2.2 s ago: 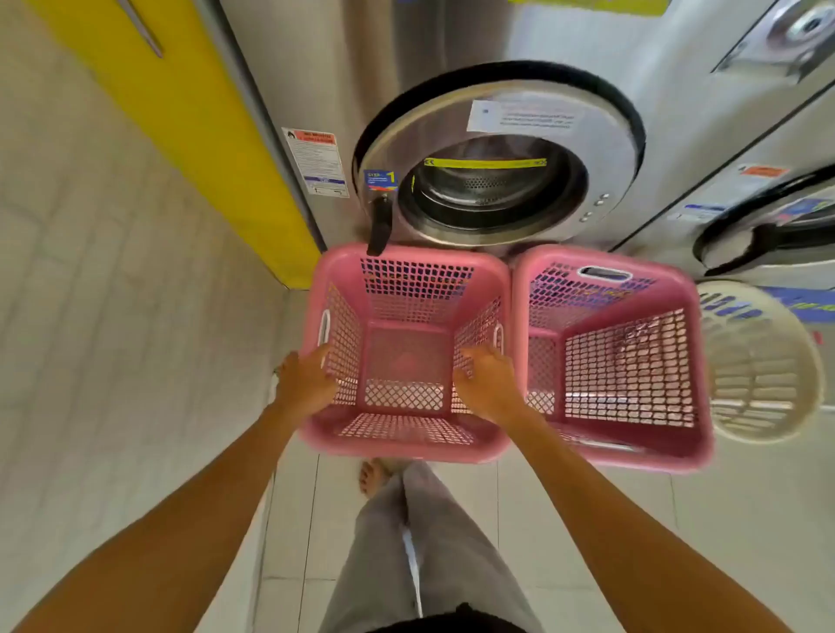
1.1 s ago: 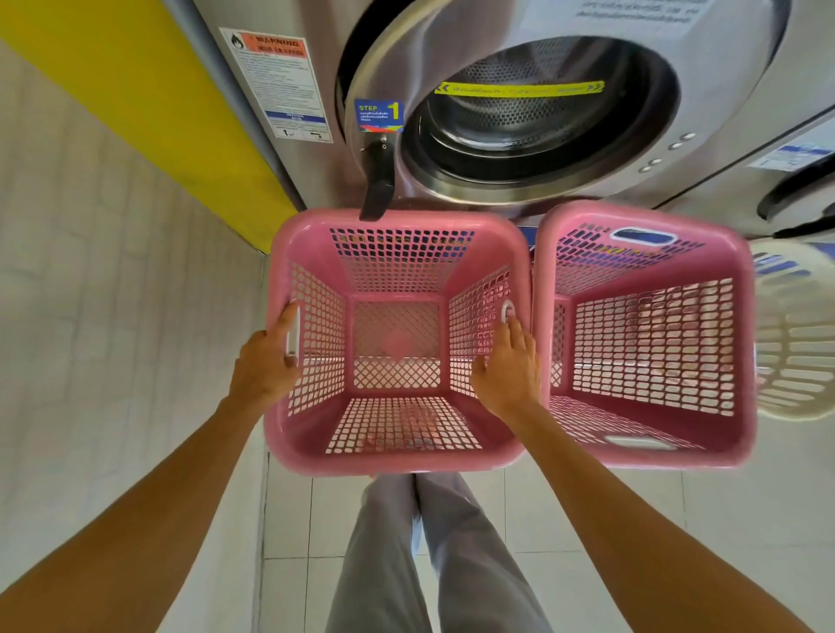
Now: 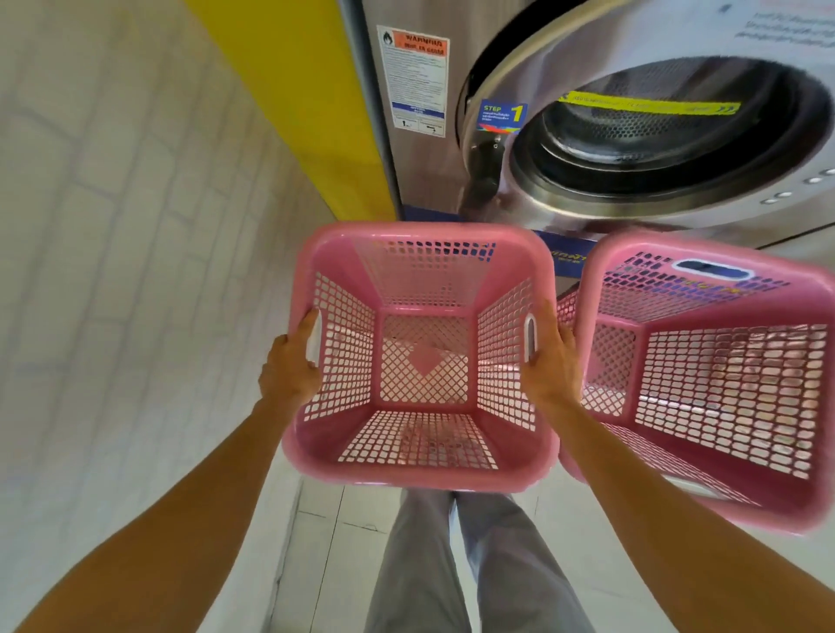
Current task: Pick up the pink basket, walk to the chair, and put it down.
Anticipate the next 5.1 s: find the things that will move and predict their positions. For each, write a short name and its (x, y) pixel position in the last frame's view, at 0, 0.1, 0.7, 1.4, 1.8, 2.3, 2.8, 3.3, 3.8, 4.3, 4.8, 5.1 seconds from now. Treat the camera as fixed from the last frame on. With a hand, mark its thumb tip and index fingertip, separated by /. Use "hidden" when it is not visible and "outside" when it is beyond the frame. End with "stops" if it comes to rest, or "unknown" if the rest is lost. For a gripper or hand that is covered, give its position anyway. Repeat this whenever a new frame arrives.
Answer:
pink laundry basket: (424, 356) (414, 374) (370, 481) outside outside outside outside outside outside outside outside outside
left hand: (320, 359)/(308, 310) (306, 382)/(290, 333) (282, 560)/(232, 518) outside outside outside outside outside outside outside outside outside
right hand: (538, 361)/(544, 295) (533, 364)/(531, 297) (450, 392)/(427, 340) outside outside outside outside outside outside outside outside outside

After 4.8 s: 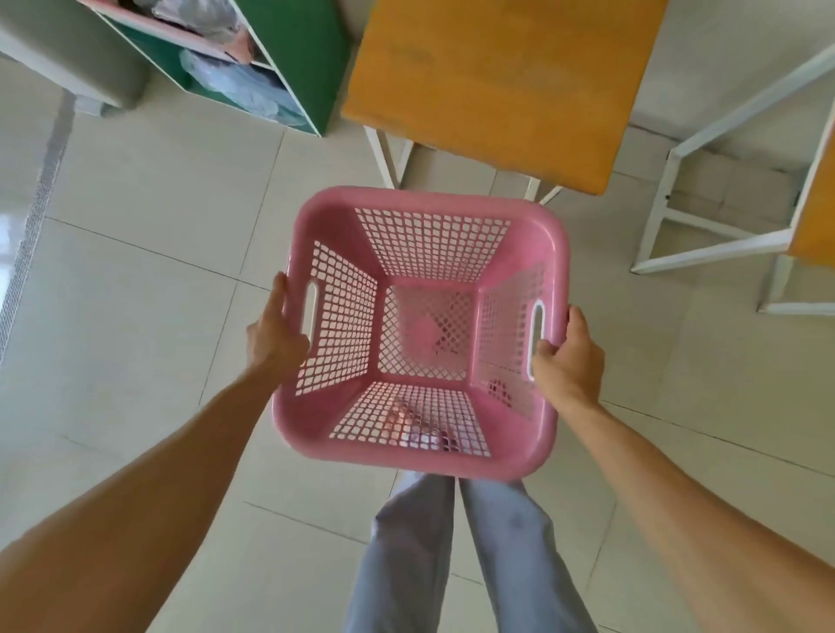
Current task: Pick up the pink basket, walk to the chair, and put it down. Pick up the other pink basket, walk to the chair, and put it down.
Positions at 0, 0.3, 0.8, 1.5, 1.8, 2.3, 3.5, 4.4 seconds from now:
pink laundry basket: (425, 333) (424, 312) (430, 296) (414, 285) stops
left hand: (294, 343)/(278, 274) (293, 299)/(289, 236) (305, 283)/(307, 256) (628, 441)/(676, 372) outside outside outside outside
right hand: (551, 348)/(559, 315) (548, 332)/(558, 304) (541, 333)/(555, 306) (721, 495)/(738, 448) outside outside unknown

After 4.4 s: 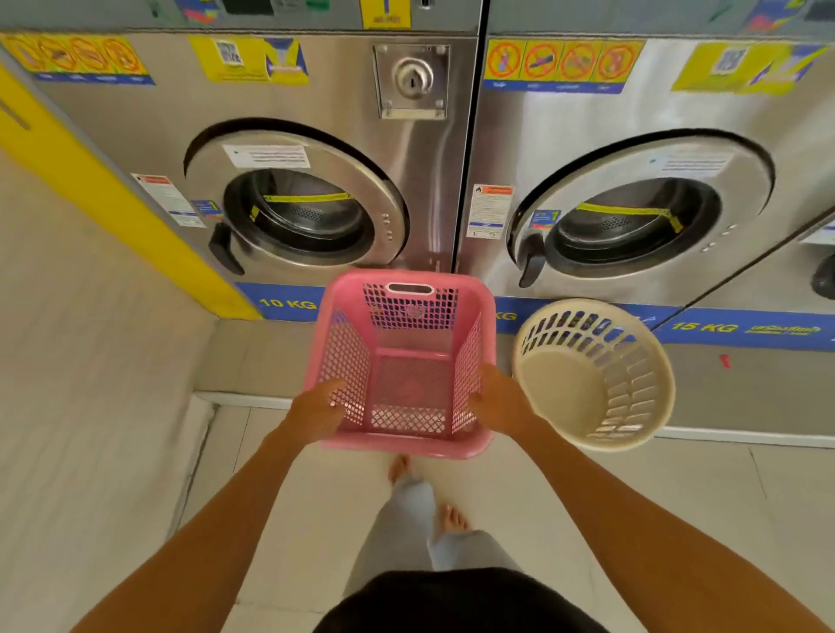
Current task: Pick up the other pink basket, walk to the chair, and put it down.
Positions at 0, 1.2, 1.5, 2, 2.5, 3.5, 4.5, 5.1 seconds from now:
pink laundry basket: (404, 363) (402, 378) (382, 417) (312, 553) outside outside outside outside
left hand: (336, 410)/(344, 383) (320, 381)/(323, 349) (289, 450)/(281, 413) outside outside unknown
right hand: (476, 399)/(478, 384) (471, 370)/(474, 330) (449, 377)/(441, 333) (359, 457)/(303, 420) outside unknown

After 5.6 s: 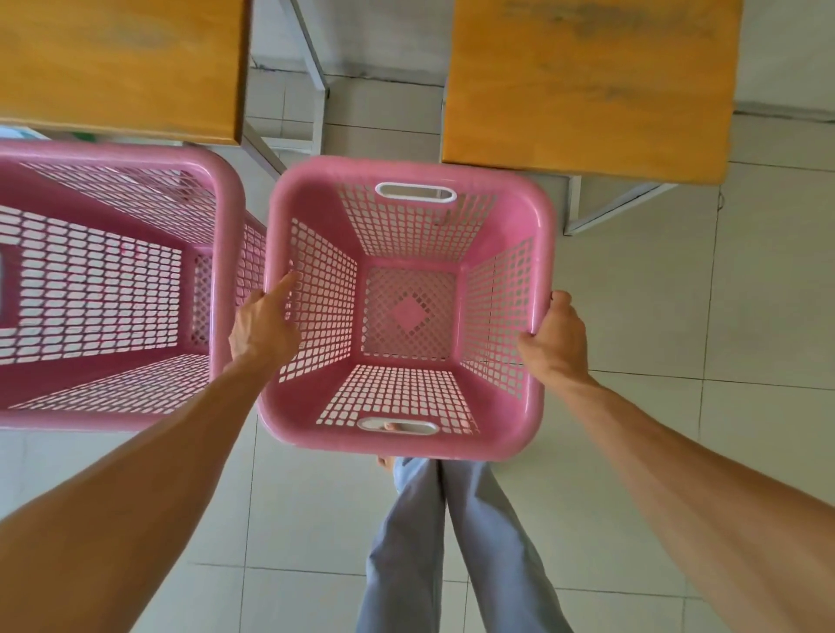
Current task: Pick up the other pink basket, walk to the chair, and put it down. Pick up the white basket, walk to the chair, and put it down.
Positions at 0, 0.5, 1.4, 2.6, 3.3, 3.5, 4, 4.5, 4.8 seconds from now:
pink laundry basket: (410, 311) (395, 307) (340, 261) stops
left hand: (277, 328)/(296, 270) (274, 358)/(288, 295) outside outside outside outside outside outside outside
right hand: (527, 337)/(545, 310) (508, 342)/(533, 304) outside outside outside outside outside outside outside

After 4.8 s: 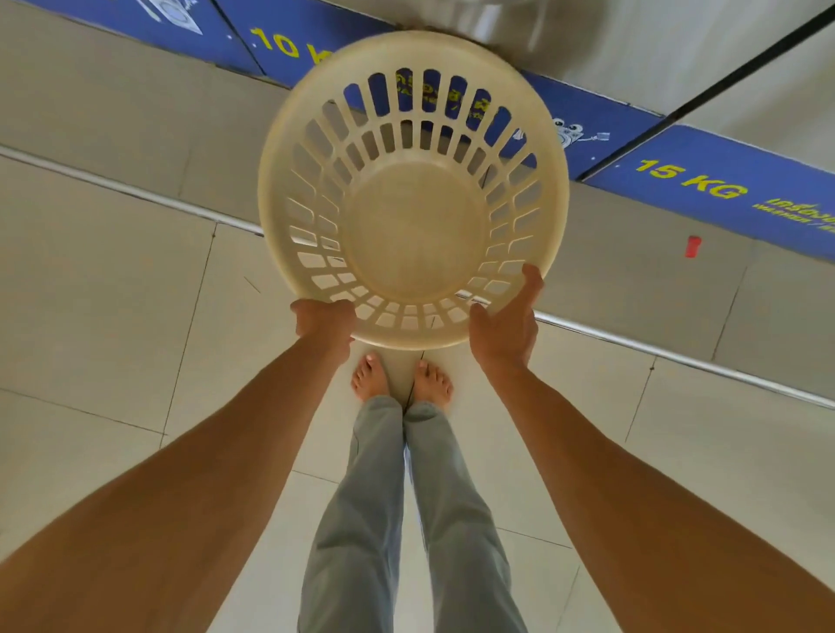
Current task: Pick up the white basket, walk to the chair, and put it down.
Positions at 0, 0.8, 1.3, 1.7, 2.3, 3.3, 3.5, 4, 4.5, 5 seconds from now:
round white laundry basket: (414, 193) (345, 309) (33, 514) outside outside outside outside outside stops
left hand: (354, 302)/(327, 308) (253, 456)/(237, 431) outside outside outside outside outside outside outside outside
right hand: (485, 301)/(528, 266) (452, 424)/(472, 388) outside/(169, 520) outside outside outside outside outside outside outside

